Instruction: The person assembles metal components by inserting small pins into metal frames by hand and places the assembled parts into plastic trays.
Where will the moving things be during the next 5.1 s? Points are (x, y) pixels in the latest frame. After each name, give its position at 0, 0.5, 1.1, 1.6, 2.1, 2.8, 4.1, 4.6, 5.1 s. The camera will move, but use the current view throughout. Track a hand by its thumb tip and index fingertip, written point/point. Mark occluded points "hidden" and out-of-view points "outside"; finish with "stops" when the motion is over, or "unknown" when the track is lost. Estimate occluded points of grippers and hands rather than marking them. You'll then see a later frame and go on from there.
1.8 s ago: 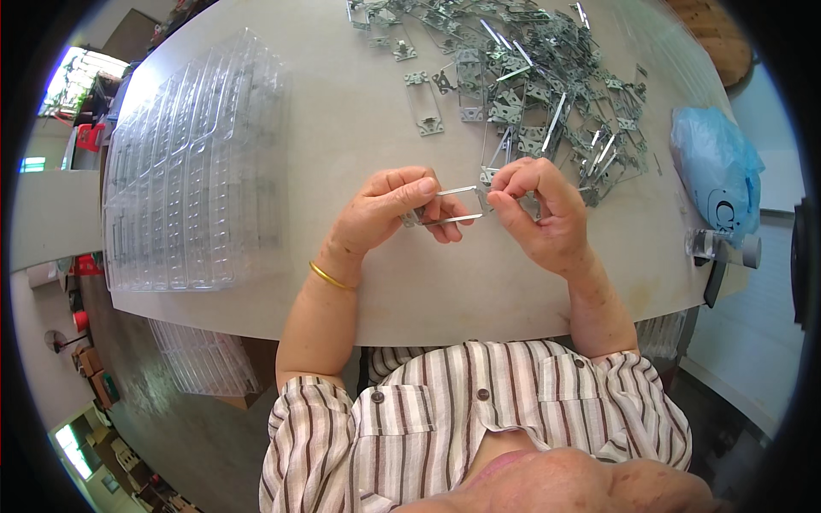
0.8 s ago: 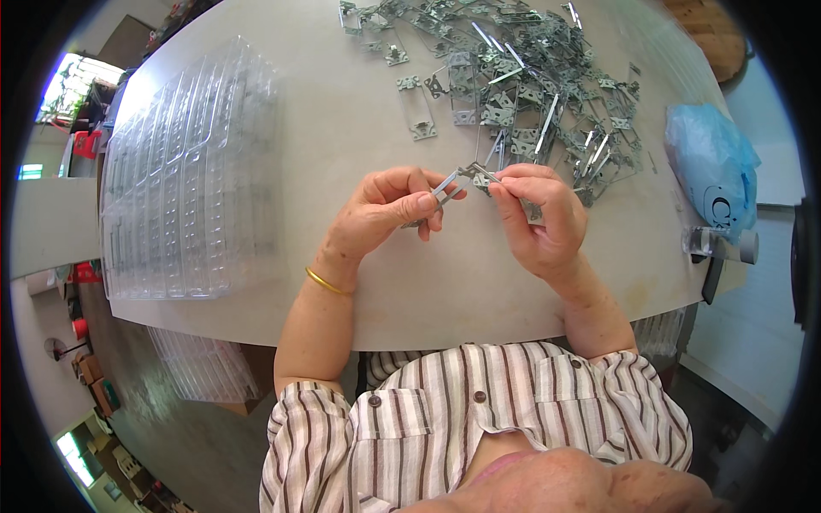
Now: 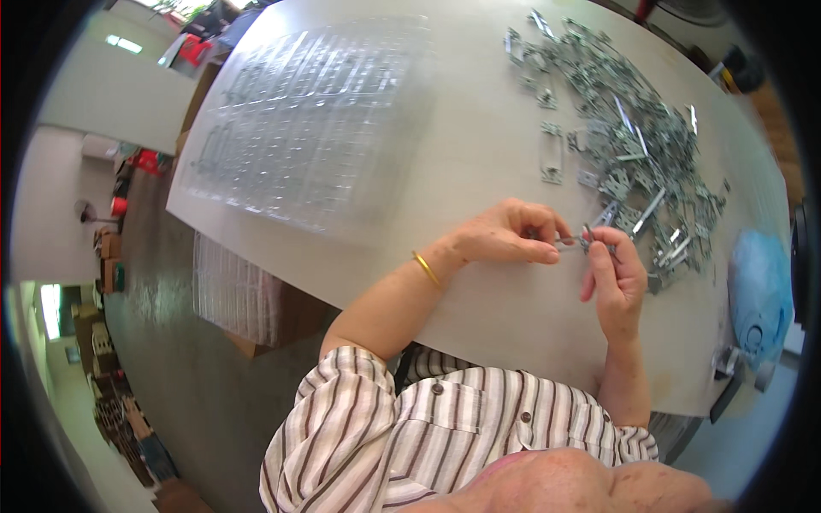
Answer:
rectangular metal frame: (559, 241) (555, 257) (559, 232) (558, 232) (558, 251) (560, 246) (573, 241) (582, 241) (587, 235)
thin metal pin tool: (591, 235) (618, 240) (602, 234) (596, 230) (589, 243) (613, 244) hidden hidden hidden
left hand: (553, 259)/(542, 254) (556, 278)/(557, 270) (547, 220)/(551, 230) (547, 236)/(537, 243) (547, 260)/(535, 260) (550, 249)/(539, 256) (548, 213)/(556, 220) (558, 232)/(562, 229) (560, 221)/(564, 227)
right hand: (596, 246)/(590, 236) (612, 245)/(614, 244) (603, 243)/(613, 236) (595, 242)/(603, 228) (600, 243)/(582, 242) (628, 235)/(627, 237) (611, 247)/(617, 243) (624, 244)/(626, 245) (632, 232)/(629, 232)

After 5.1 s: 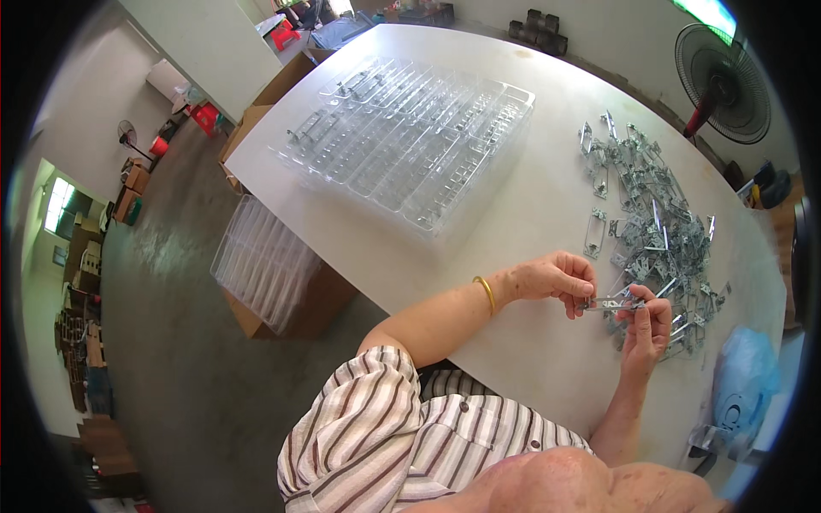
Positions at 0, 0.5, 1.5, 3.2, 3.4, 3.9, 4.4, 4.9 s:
rectangular metal frame: (609, 303) (629, 297) (323, 125) (326, 123) (330, 130) stops
thin metal pin tool: hidden hidden (565, 322) (559, 328) (560, 328) (552, 331) (550, 330) (546, 317)
left hand: (591, 286)/(592, 293) (605, 284)/(605, 286) (308, 128)/(305, 131) (308, 129)/(308, 125) (285, 132)/(298, 121) (295, 146)/(320, 132) (288, 143)/(311, 121) (437, 202)/(464, 195)
right hand: (645, 307)/(643, 307) (650, 299)/(646, 300) (577, 316)/(581, 320) (569, 320)/(572, 324) (570, 321)/(573, 323) (562, 322)/(565, 325) (561, 322)/(563, 325) (546, 321)/(552, 318)

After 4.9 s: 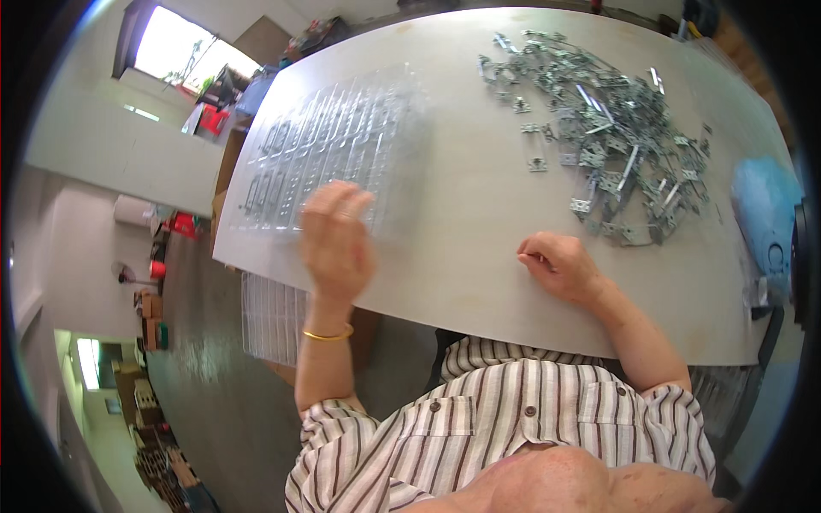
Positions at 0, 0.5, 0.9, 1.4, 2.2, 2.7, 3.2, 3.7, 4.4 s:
thin metal pin tool: (525, 255) (524, 251) (522, 247) (535, 225) (535, 235) (534, 234) (536, 236) (540, 244) (540, 248)
left hand: (350, 209)/(364, 191) (504, 195)/(489, 161) (510, 192)/(491, 150) (511, 186)/(490, 151) (511, 185)/(487, 151) unknown
right hand: (527, 259)/(532, 254) (530, 254)/(537, 250) (531, 250)/(537, 248) (538, 229)/(540, 222) (542, 238)/(544, 231) (539, 241)/(541, 236) (542, 243)/(545, 238) (544, 249)/(545, 245) (545, 251)/(546, 247)

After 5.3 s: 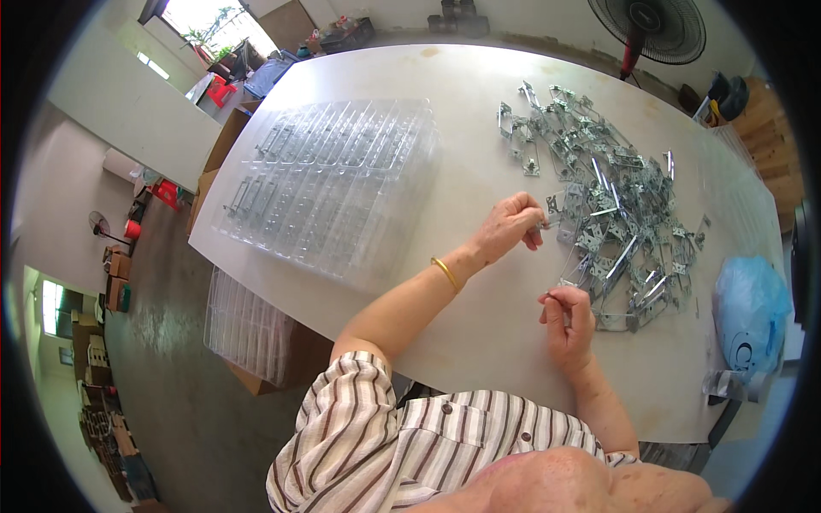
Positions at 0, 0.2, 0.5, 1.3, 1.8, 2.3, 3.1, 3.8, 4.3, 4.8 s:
rectangular metal frame: (544, 223) (540, 247) (529, 256) (550, 289) (546, 286) (543, 281) (535, 276) (533, 280) (536, 289) (534, 299)
thin metal pin tool: (552, 296) (562, 283) (578, 262) (587, 273) (580, 273) (570, 274) (564, 276) (556, 279) hidden hidden
left hand: (538, 210)/(542, 217) (536, 238)/(539, 247) (525, 256)/(531, 265) (542, 276)/(552, 301) (537, 270)/(538, 304) (536, 277)/(537, 295) (536, 278)/(542, 271) (535, 300)/(541, 278) (537, 312)/(544, 292) (533, 322)/(544, 300)
right hand: (548, 301)/(554, 296) (572, 294)/(579, 284) (578, 272)/(583, 262) (579, 280)/(590, 273) (573, 279)/(582, 274) (571, 281)/(576, 275) (566, 284)/(572, 276) (563, 284)/(558, 274) (558, 293)/(562, 294) (562, 293)/(568, 297)

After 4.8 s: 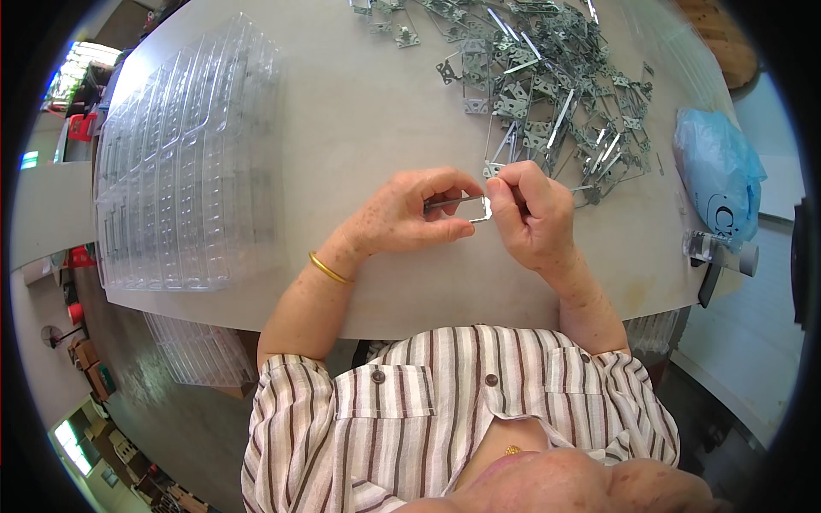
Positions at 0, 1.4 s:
rectangular metal frame: (458, 209) (445, 179)
left hand: (467, 229)/(473, 196) (451, 186)/(460, 165)
right hand: (493, 184)/(503, 188) (489, 178)/(487, 163)

